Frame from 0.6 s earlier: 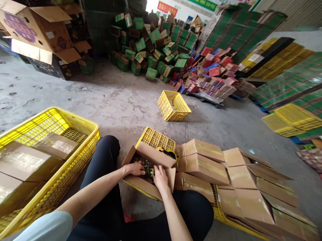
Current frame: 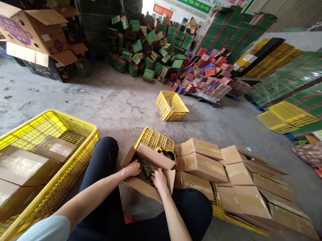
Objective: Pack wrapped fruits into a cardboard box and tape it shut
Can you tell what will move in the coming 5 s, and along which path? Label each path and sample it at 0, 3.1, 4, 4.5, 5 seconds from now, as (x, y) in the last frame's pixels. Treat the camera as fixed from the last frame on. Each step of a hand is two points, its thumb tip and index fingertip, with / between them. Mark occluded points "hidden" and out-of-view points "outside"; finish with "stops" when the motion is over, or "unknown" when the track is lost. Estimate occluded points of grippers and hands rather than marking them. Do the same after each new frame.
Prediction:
small brown cardboard box: (148, 171) (148, 171) (148, 175) (152, 166) (154, 165)
plastic-wrapped fruits: (146, 169) (152, 172) (153, 175) (154, 167) (157, 165)
left hand: (140, 168)/(140, 168) (142, 174)/(143, 170) (130, 162)/(124, 150) (132, 154)/(133, 146) (139, 154)/(137, 145)
right hand: (155, 177)/(153, 172) (151, 179)/(151, 174) (171, 179)/(172, 174) (171, 175)/(171, 174) (174, 173)/(175, 173)

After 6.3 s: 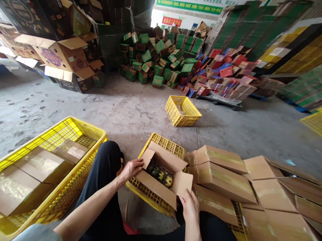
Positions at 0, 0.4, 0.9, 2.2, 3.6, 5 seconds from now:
left hand: (142, 167)/(145, 163) (142, 167)/(145, 165) (141, 167)/(144, 168) (142, 168)/(147, 157) (142, 169)/(146, 156) (143, 158)/(144, 158)
right hand: (184, 187)/(185, 187) (184, 187)/(185, 188) (184, 187)/(185, 188) (185, 187)/(186, 183) (173, 190)/(174, 181) (174, 198)/(174, 186)

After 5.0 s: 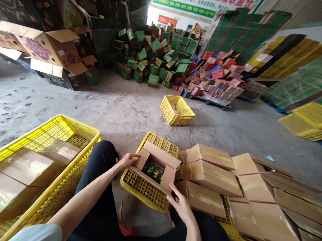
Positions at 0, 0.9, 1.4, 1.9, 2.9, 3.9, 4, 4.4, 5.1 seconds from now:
right hand: (169, 195)/(168, 183) (172, 184)/(170, 184) (173, 184)/(173, 182) (172, 184)/(173, 181) (171, 182)/(177, 167) (181, 173)/(175, 171) (181, 171)/(175, 171) (177, 171)/(175, 172) (174, 172)/(173, 173)

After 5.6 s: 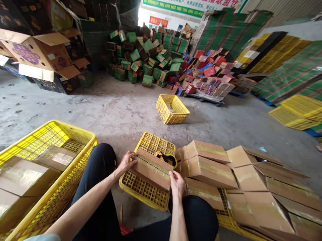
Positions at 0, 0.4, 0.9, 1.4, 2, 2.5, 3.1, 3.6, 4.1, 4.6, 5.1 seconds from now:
small brown cardboard box: (151, 169) (152, 170) (151, 169) (151, 170) (151, 170) (151, 170) (150, 176) (151, 175) (151, 174) (148, 176) (145, 176)
yellow tape dispenser: (168, 159) (168, 159) (168, 159) (168, 159) (168, 159) (168, 159) (168, 159) (164, 158) (164, 152) (145, 163) (145, 163)
left hand: (135, 161)/(139, 155) (135, 160)/(138, 155) (136, 157)/(138, 155) (136, 157)/(138, 154) (137, 155)/(137, 154) (139, 155)/(140, 156) (139, 160)/(139, 160) (138, 160)/(139, 156) (138, 160)/(138, 155) (137, 161)/(138, 155) (136, 149)/(139, 156)
right hand: (171, 171)/(171, 171) (171, 173)/(171, 172) (171, 173)/(171, 172) (171, 172)/(171, 172) (170, 173)/(171, 173) (171, 174)/(168, 174) (170, 180)/(168, 180) (163, 161)/(165, 159) (165, 155)/(168, 156) (148, 161)/(150, 165) (149, 161)/(152, 167)

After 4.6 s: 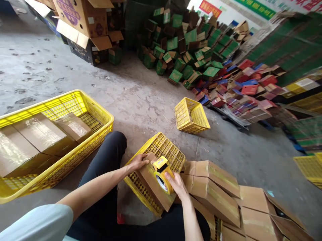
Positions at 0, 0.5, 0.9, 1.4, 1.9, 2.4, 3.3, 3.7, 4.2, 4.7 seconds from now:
left hand: (148, 162)/(150, 156) (154, 153)/(152, 159) (155, 160)/(154, 161) (156, 160)/(153, 160) (146, 158)/(147, 160) (148, 161)/(149, 155) (156, 162)/(152, 163) (154, 162)/(152, 162) (153, 159)/(149, 159) (149, 154)/(146, 155)
right hand: (165, 172)/(162, 174) (165, 173)/(164, 177) (164, 172)/(163, 176) (162, 172)/(160, 173) (164, 173)/(161, 175) (164, 173)/(162, 176) (162, 174)/(160, 175) (160, 174)/(160, 176) stops

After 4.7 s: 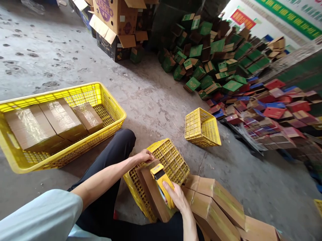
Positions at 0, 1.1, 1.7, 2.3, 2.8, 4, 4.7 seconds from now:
yellow tape dispenser: (162, 184) (161, 181) (161, 182) (163, 184) (163, 184) (165, 191) (166, 192)
left hand: (156, 160)/(152, 159) (150, 162)/(151, 156) (152, 159)/(155, 158) (154, 172)/(156, 160) (155, 175)/(157, 161) (148, 194)/(158, 170) (147, 198)/(158, 173)
right hand: (163, 182)/(163, 186) (161, 175)/(162, 183) (162, 174)/(162, 183) (161, 175)/(163, 185) (162, 178)/(164, 188) (164, 185)/(166, 195) (161, 186)/(165, 195)

